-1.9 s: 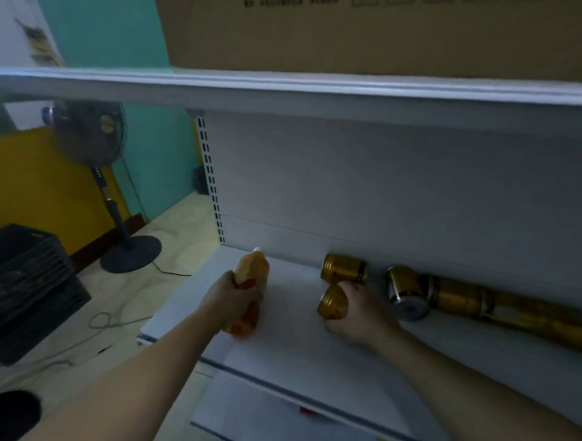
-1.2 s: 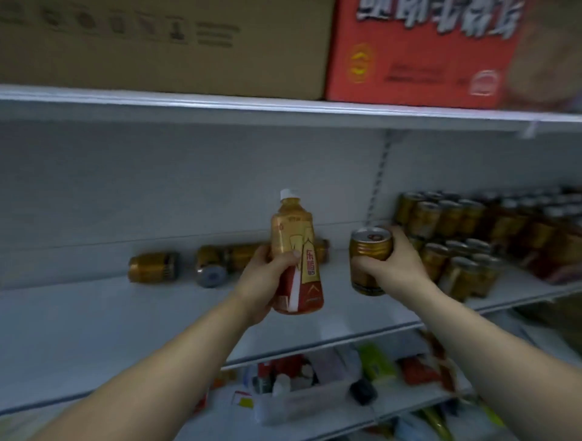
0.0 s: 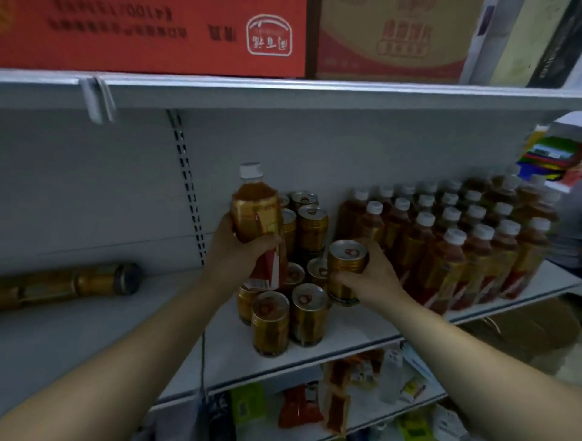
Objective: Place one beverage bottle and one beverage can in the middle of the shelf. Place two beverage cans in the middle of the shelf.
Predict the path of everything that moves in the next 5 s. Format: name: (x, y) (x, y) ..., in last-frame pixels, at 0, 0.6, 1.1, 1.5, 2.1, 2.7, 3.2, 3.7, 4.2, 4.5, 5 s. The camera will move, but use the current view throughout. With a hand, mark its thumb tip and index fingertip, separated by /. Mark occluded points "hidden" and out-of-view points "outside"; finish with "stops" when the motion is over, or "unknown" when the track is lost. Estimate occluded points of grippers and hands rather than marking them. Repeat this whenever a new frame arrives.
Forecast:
small iced tea bottle with white cap: (259, 229) (297, 247) (322, 248) (402, 250) (390, 259) (389, 252) stops
gold beverage can: (346, 271) (339, 305) (343, 308) stops
gold beverage can: (109, 280) (109, 280) (109, 280) (109, 280) (109, 280) (109, 280) (109, 280) (109, 280) (98, 283) (115, 295) (128, 303)
gold beverage can: (50, 286) (50, 286) (50, 286) (50, 286) (50, 286) (50, 286) (50, 286) (50, 286) (50, 286) (50, 285) (53, 305)
left hand: (284, 234)/(257, 213) (316, 248)/(295, 229) (352, 250)/(315, 226) (425, 255)/(387, 228) (406, 283)/(371, 248) (402, 262)/(366, 234) (172, 388)/(129, 335) (33, 401)/(2, 359) (27, 327)/(9, 292) (33, 300)/(28, 262) (46, 322)/(54, 277)
right hand: (334, 275)/(347, 253) (328, 321)/(334, 284) (354, 299)/(348, 261) (429, 222)/(417, 216) (437, 223)/(406, 217) (412, 222)/(403, 212) (186, 279)/(195, 240) (77, 313)/(101, 275) (93, 304)/(101, 263) (100, 310)/(122, 270) (95, 321)/(124, 281)

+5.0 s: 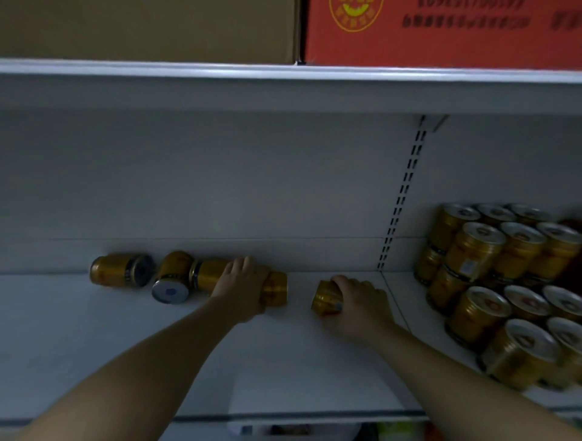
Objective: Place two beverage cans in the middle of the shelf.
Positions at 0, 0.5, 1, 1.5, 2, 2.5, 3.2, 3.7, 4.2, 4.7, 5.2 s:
gold beverage can: (331, 298) (357, 281) (523, 288) (566, 275) (550, 279) stops
gold beverage can: (267, 288) (299, 283) (411, 290) (502, 276) (508, 276) stops
gold beverage can: (518, 355) (518, 355) (518, 355) (518, 355) (518, 355) (506, 355) (510, 357) (498, 354) (501, 361) stops
gold beverage can: (566, 353) (566, 353) (566, 353) (566, 353) (566, 353) (566, 353) (555, 357) (549, 356) stops
left hand: (267, 303)/(268, 263) (314, 306)/(288, 255) (433, 315)/(404, 264) (529, 302)/(487, 257) (546, 313)/(470, 271) (546, 368)/(515, 324) (546, 375)/(522, 312) (561, 377)/(497, 311) (521, 341)/(446, 283) (233, 388)/(208, 320) (161, 321)/(138, 279)
right hand: (316, 312)/(330, 276) (341, 301)/(350, 265) (499, 296)/(543, 259) (552, 289)/(572, 245) (562, 267)/(560, 227) (535, 255)/(513, 228) (578, 358)/(559, 324) (566, 307)/(561, 293) (566, 248)/(551, 212) (289, 284)/(298, 240) (216, 290)/(227, 249)

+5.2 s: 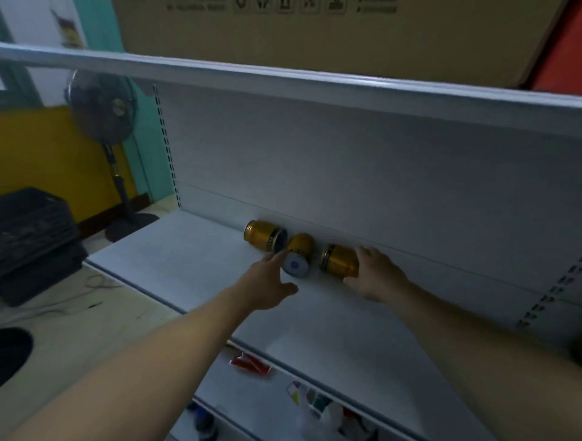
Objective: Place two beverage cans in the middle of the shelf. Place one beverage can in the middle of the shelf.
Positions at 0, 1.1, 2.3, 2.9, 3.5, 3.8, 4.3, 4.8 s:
gold beverage can: (340, 261) (430, 349) outside outside outside stops
gold beverage can: (298, 255) (339, 294) outside outside outside stops
left hand: (298, 284)/(287, 245) (340, 308)/(334, 262) outside outside outside outside/(566, 355) (268, 363)/(253, 295) (233, 290)/(227, 258)
right hand: (341, 277)/(358, 246) (417, 330)/(483, 325) outside outside outside outside (333, 289)/(356, 243) (260, 246)/(280, 229)

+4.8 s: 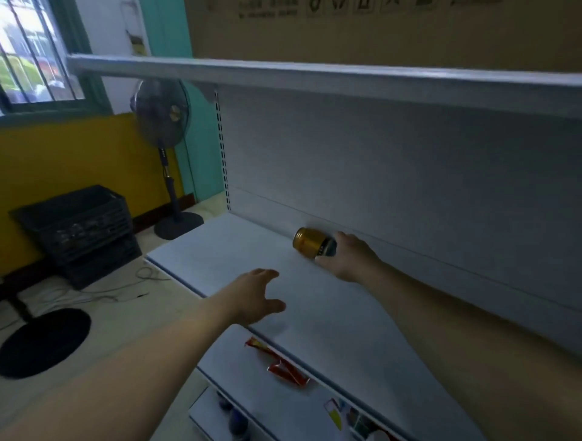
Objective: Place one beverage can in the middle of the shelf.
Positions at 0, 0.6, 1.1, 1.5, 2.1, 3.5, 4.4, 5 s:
gold beverage can: (314, 244) (317, 265) (445, 351) outside hidden outside stops
left hand: (285, 301)/(278, 267) (277, 297)/(269, 268) (348, 352)/(330, 307) outside/(528, 433) outside outside outside outside
right hand: (313, 257)/(333, 241) (307, 277)/(328, 251) (414, 350)/(462, 338) outside unknown

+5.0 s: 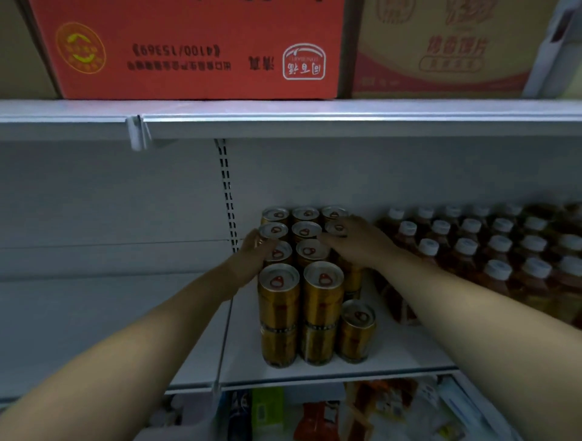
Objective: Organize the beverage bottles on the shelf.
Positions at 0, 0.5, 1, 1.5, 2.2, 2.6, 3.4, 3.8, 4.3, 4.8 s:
left hand: (280, 236)/(269, 228) (424, 231)/(398, 201) (453, 275)/(451, 246) (446, 266)/(423, 233) (537, 302)/(478, 264) (540, 297)/(476, 259) outside outside outside/(568, 222) outside/(569, 220)
right hand: (315, 234)/(328, 230) (442, 221)/(441, 228) (469, 234)/(463, 217) (482, 223)/(468, 224) (553, 246)/(516, 244) (561, 249)/(532, 240) outside outside outside/(577, 189) outside/(578, 216)

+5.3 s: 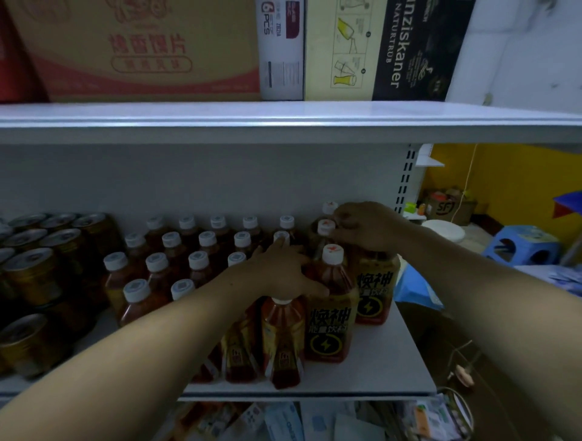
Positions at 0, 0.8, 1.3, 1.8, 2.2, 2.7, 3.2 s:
large energy drink bottle with lightning logo: (374, 276) (374, 276) (374, 276) (374, 276) (389, 277) stops
left hand: (330, 291)/(321, 258) (330, 294)/(315, 247) (333, 298)/(324, 276) (330, 298)/(325, 266) (346, 303)/(336, 277) (342, 312)/(337, 262) (345, 309)/(337, 265)
right hand: (324, 229)/(335, 216) (328, 235)/(330, 208) (319, 234)/(324, 225) (359, 238)/(378, 199) (374, 251)/(385, 224) (364, 248)/(380, 228) (364, 245)/(391, 228)

